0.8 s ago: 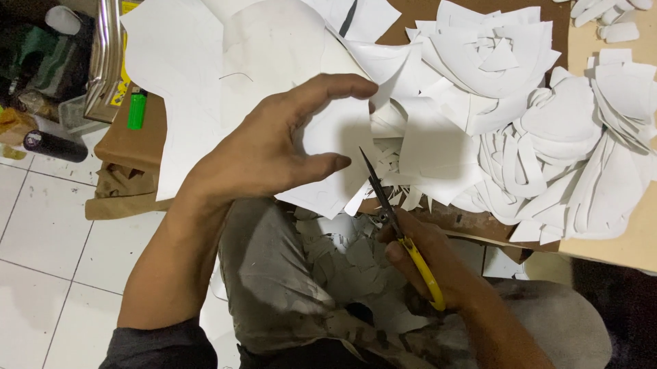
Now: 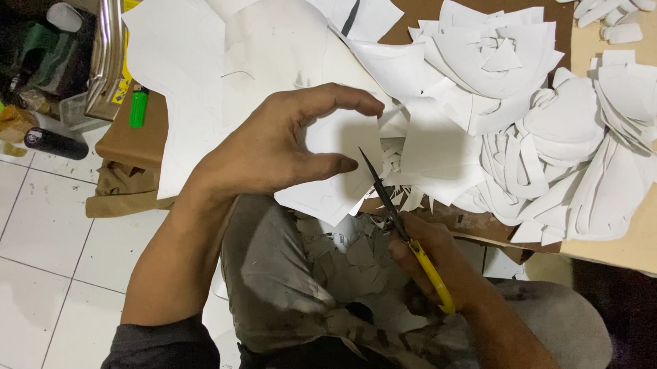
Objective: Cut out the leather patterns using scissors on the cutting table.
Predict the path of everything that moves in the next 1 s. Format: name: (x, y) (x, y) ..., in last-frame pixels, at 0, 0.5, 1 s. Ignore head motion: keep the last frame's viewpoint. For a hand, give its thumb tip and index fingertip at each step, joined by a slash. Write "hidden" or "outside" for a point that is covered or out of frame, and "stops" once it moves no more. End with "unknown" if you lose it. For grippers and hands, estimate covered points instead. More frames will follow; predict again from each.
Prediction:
yellow-handled scissors: (402, 232) (403, 230) (414, 226)
white leather pattern piece: (335, 172) (334, 171) (352, 199)
left hand: (348, 166)/(378, 107) (349, 162)/(377, 102) (368, 176)/(400, 116)
right hand: (389, 241)/(394, 250) (389, 241)/(396, 247) (402, 249)/(399, 208)

